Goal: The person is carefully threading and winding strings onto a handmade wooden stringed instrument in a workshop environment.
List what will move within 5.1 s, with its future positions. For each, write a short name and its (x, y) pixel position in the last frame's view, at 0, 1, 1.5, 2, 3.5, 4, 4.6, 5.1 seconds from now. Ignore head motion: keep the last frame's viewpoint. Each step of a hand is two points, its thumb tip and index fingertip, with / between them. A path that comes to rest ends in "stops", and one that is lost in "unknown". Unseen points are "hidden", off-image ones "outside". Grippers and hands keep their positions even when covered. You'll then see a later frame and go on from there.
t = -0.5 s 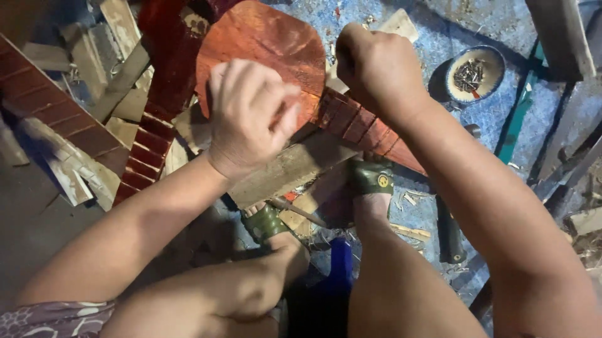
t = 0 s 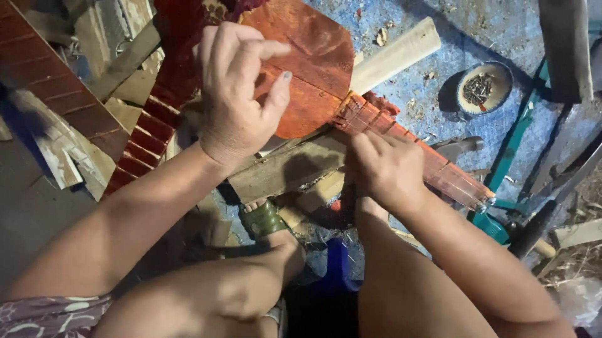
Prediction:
left hand: (285, 69)/(281, 51) (316, 64)/(342, 54) (292, 65)/(313, 42) (365, 97)/(353, 90) (371, 84)/(367, 90) (373, 82)/(367, 93) stops
right hand: (366, 144)/(367, 159) (378, 77)/(370, 78) (364, 139)/(365, 147) (382, 127)/(379, 129) (375, 97)/(382, 96) (377, 106)/(374, 106) (381, 99)/(385, 103) (376, 102)/(385, 102)

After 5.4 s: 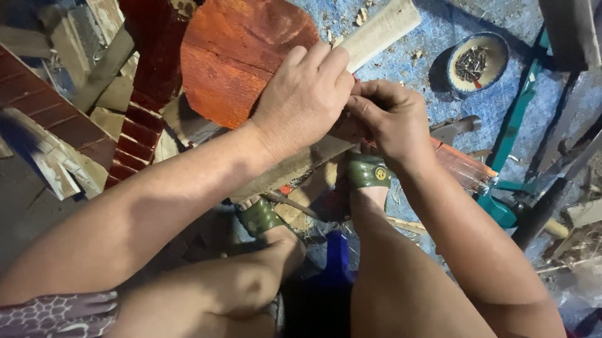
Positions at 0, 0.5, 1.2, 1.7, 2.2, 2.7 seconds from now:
orange round-bodied wooden stringed instrument: (305, 92) (305, 92) (303, 93) (301, 92) (306, 94) (267, 138)
left hand: (340, 68)/(334, 85) (345, 74)/(338, 86) (341, 73)/(331, 90) (325, 62)/(318, 54) (221, 32)/outside (143, 125)/(146, 98)
right hand: (347, 99)/(347, 96) (349, 96)/(351, 103) (347, 95)/(350, 101) (343, 101)/(345, 104) (366, 152)/(396, 92) (386, 177)/(396, 130)

